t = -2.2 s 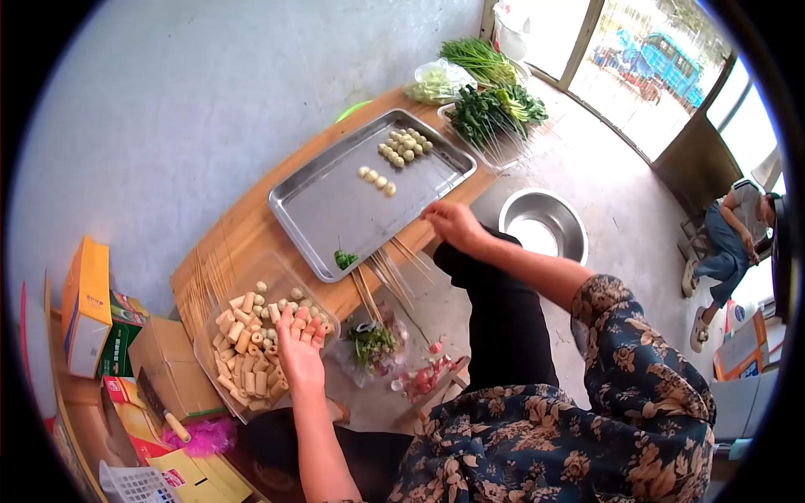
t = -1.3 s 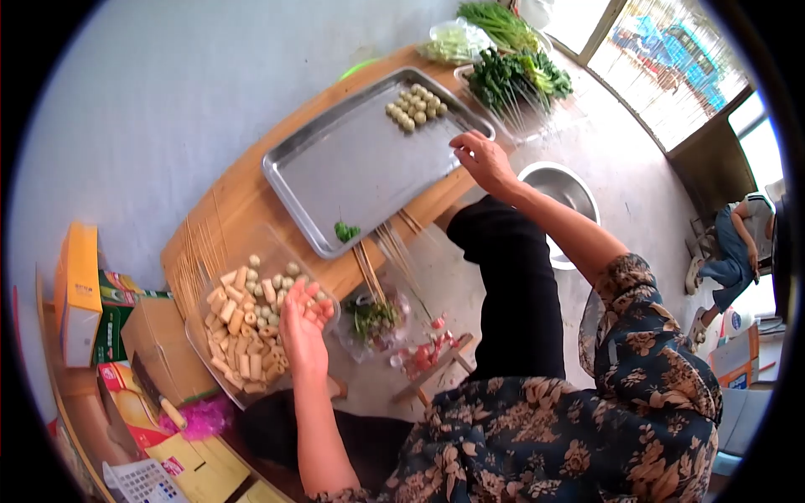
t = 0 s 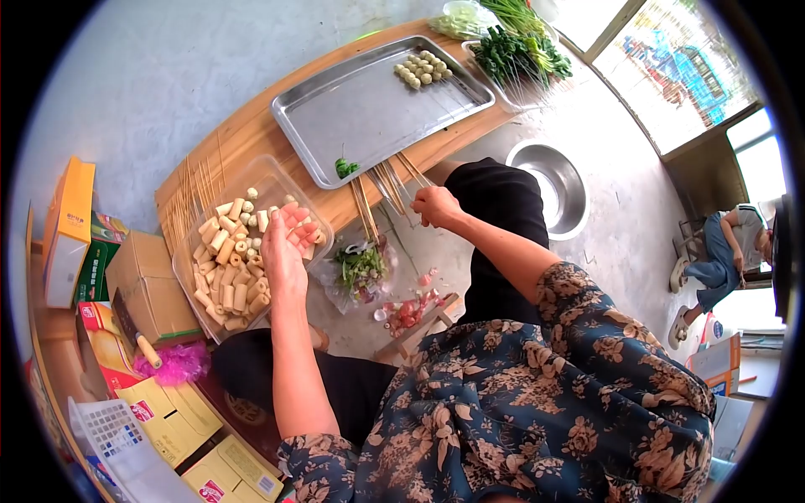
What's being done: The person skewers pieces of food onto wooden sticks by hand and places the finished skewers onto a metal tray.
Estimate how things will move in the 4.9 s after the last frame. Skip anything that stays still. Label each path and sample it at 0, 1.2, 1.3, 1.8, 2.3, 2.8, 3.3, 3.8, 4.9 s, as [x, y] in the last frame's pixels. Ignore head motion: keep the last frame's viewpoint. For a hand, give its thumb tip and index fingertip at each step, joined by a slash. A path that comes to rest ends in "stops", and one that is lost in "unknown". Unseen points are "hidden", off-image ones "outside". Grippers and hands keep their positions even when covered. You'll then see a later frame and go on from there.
thin skewer stick: [407, 199] [391, 280] [379, 280] [406, 302] [400, 300] [364, 285] [365, 285] [362, 281] [387, 276]
beige tube-shaped food piece: hidden hidden hidden [284, 241] [290, 238] [291, 229] [290, 228] [299, 231] [355, 247]
left hand: [274, 213]/[294, 207] [336, 223]/[350, 220] [337, 227]/[346, 225] [291, 249]/[285, 238] [287, 241]/[286, 234] [280, 232]/[287, 225] [277, 232]/[284, 225] [288, 234]/[294, 226] [289, 241]/[286, 227]
right hand: [413, 206]/[419, 213] [426, 320]/[432, 331] [417, 324]/[423, 335] [399, 286]/[393, 293] [397, 294]/[387, 297] [381, 295]/[370, 299] [384, 295]/[373, 298] [382, 290]/[371, 293] [392, 276]/[383, 279]

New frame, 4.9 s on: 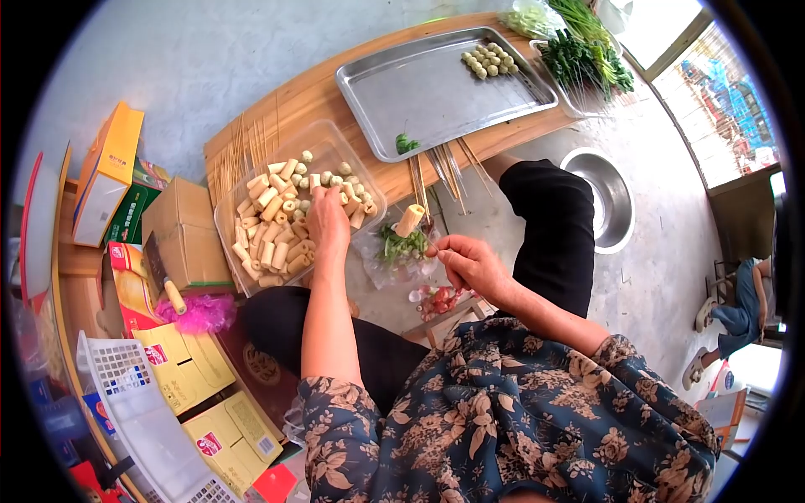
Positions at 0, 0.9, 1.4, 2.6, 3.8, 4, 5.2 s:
thin skewer stick: [436, 254] [420, 258] [418, 253] [441, 244] [421, 250] [422, 249] [436, 237]
beige tube-shaped food piece: [409, 220] [392, 229] [391, 223] [420, 216] [399, 224] [399, 220] [419, 213]
beige tube-shaped food piece: [337, 199] [345, 190] [357, 191] [408, 207] [388, 214] [387, 212] [409, 204]
beige tube-shaped food piece: hidden hidden hidden [366, 204] [355, 179] [360, 180] [399, 194]
left hand: [340, 206]/[338, 191] [334, 186]/[343, 184] [346, 189]/[354, 188] [370, 207]/[370, 194] [342, 186]/[346, 181] [347, 189]/[346, 182] [356, 220]/[348, 219]

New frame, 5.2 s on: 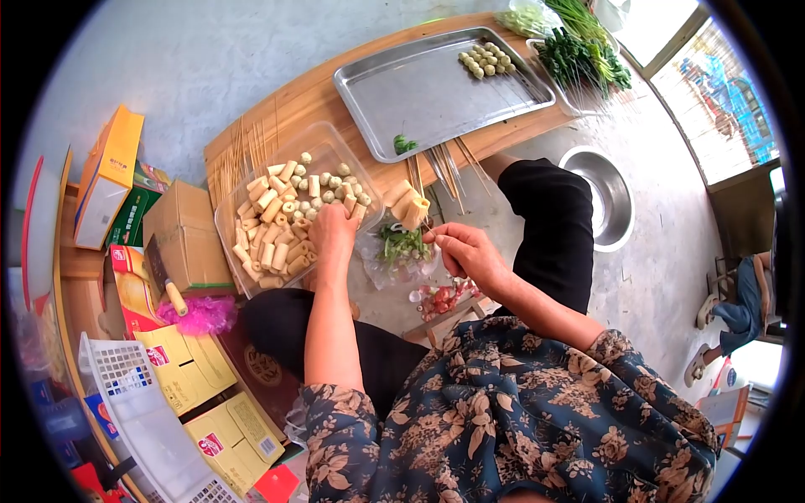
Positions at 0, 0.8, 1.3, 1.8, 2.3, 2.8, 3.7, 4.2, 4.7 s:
thin skewer stick: [434, 236] [415, 250] [413, 251] [412, 247] [408, 239] [407, 233] [414, 166] [387, 109] [381, 120]
beige tube-shaped food piece: [416, 213] [395, 231] [394, 231] [393, 226] [389, 219] [389, 214] [382, 141] [368, 91] [363, 102]
beige tube-shaped food piece: [406, 204] [382, 221] [381, 222] [380, 217] [378, 209] [379, 202] [371, 134] [362, 86] [358, 95]
beige tube-shaped food piece: [396, 194] [371, 211] [370, 212] [368, 207] [368, 198] [369, 191] [361, 128] [356, 82] [353, 90]
beige tube-shaped food piece: [351, 206] [343, 187] [345, 186] [355, 189] [361, 184] [360, 181] [352, 121] [350, 78] [349, 83]
left hand: [355, 221]/[347, 220] [332, 191]/[339, 187] [333, 190]/[340, 187] [345, 192]/[349, 188] [356, 190]/[358, 182] [384, 201]/[370, 180] [340, 185]/[329, 175] [348, 181]/[336, 167] [354, 184]/[349, 169]
right hand: [441, 239]/[428, 243] [427, 253]/[413, 259] [426, 254]/[412, 260] [424, 249]/[411, 257] [419, 240]/[404, 247] [416, 236]/[403, 241] [426, 177]/[423, 173] [392, 109]/[392, 109] [390, 121]/[389, 117]

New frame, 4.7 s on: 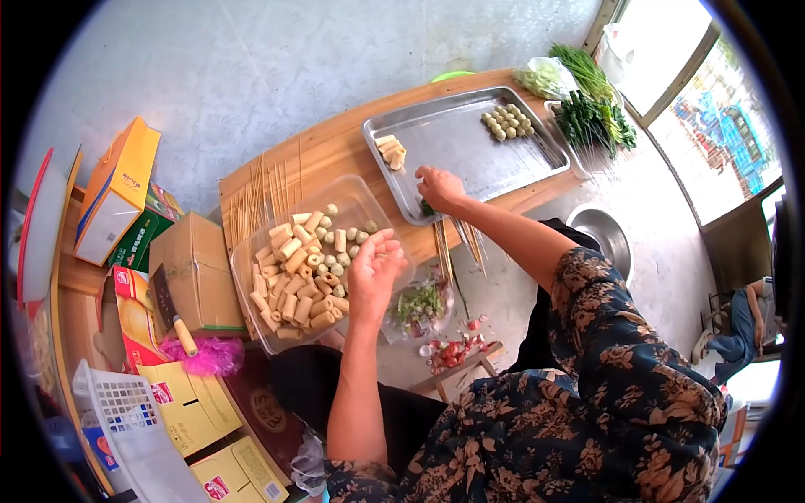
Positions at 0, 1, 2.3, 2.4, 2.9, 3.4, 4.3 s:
thin skewer stick: hidden [478, 247] [457, 333] [464, 339] [479, 344] [461, 338] [455, 330]
beige tube-shaped food piece: hidden hidden [367, 303] [367, 303] [363, 296] [384, 265] [390, 265]
left hand: [398, 251]/[390, 233] [404, 255]/[398, 246] [439, 270]/[443, 270] [452, 280]/[456, 281] [361, 292]/[360, 289] [369, 255]/[376, 250] [376, 257]/[383, 253]
right hand: [421, 183]/[420, 178] [484, 254]/[483, 257] [470, 366]/[466, 370] [463, 349]/[458, 353] [475, 336]/[466, 342] [469, 344]/[456, 350] [469, 336]/[456, 343]

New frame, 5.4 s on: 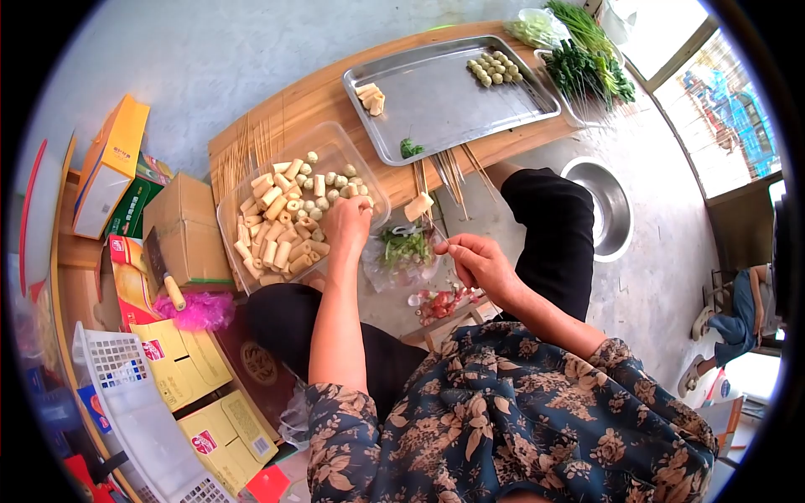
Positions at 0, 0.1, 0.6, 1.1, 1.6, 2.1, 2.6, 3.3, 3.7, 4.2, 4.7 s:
thin skewer stick: [448, 249] [448, 251] [427, 261] [426, 262] [425, 261] [416, 247] [425, 256] [425, 267] [423, 272] [408, 279] [407, 279]
beige tube-shaped food piece: [418, 207] [418, 210] [394, 221] [392, 225] [390, 224] [389, 217] [398, 229] [399, 239] [399, 247] [377, 252] [377, 253]
beige tube-shaped food piece: [361, 204] [362, 203] [358, 192] [356, 191] [363, 189] [382, 203] [391, 217] [393, 226] [391, 235] [368, 241] [368, 241]
beige tube-shaped food piece: hidden hidden hidden hidden hidden hidden hidden hidden [282, 236] [334, 213] [333, 215]
left hand: [366, 209]/[363, 201] [365, 210]/[363, 203] [353, 191]/[358, 180] [349, 191]/[354, 182] [354, 193]/[357, 181] [374, 203]/[374, 188] [286, 213]/[286, 212] [278, 234]/[271, 231] [294, 238]/[288, 232] [322, 210]/[332, 206] [322, 211]/[331, 209]
right hand: [453, 248]/[439, 254] [454, 250]/[440, 257] [438, 262]/[425, 270] [438, 265]/[425, 271] [435, 264]/[424, 271] [423, 250]/[411, 256] [432, 257]/[421, 264] [434, 267]/[423, 274] [435, 273]/[423, 280] [418, 282]/[407, 289] [419, 281]/[408, 290]

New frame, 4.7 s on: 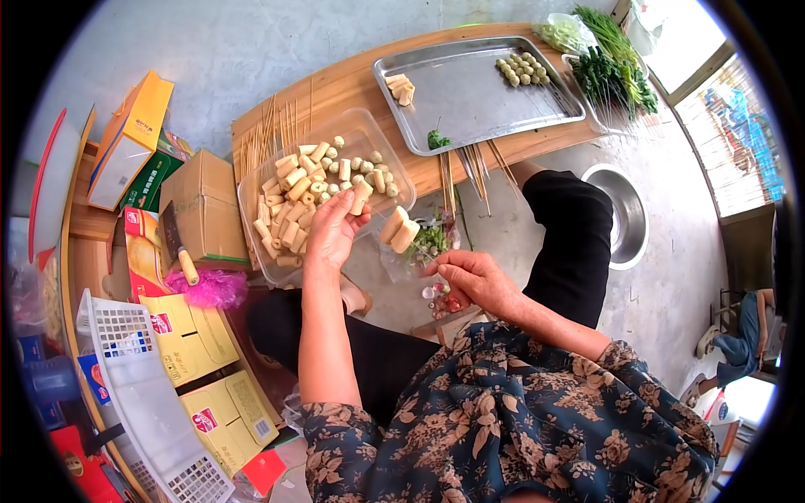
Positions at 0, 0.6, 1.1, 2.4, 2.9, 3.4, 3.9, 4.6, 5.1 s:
thin skewer stick: [431, 265] [426, 256] [441, 251] [420, 263] [419, 263] [419, 260] [418, 255] [437, 229] [460, 117]
beige tube-shaped food piece: [405, 236] [401, 225] [420, 224] [396, 238] [395, 238] [395, 235] [395, 228] [405, 200] [446, 95]
beige tube-shaped food piece: [394, 225] [391, 214] [410, 213] [385, 227] [385, 227] [384, 224] [385, 217] [394, 190] [440, 88]
beige tube-shaped food piece: [360, 197] [381, 205] [399, 206] [372, 219] [372, 218] [373, 215] [374, 208] [384, 181] [435, 82]
beige tube-shaped food piece: hidden hidden [303, 210] [342, 195] [350, 196] [357, 198] [367, 197] [374, 172] [430, 76]
left hand: [349, 193]/[357, 192] [375, 200]/[378, 191] [320, 225]/[313, 218] [332, 196]/[334, 191] unknown
right hand: [443, 268]/[431, 277] [438, 258]/[425, 264] [450, 253]/[437, 260] [432, 267]/[420, 278] [429, 266]/[419, 276] [430, 265]/[419, 274] [429, 259]/[418, 267] [448, 238]/[439, 232] [462, 119]/[457, 123]

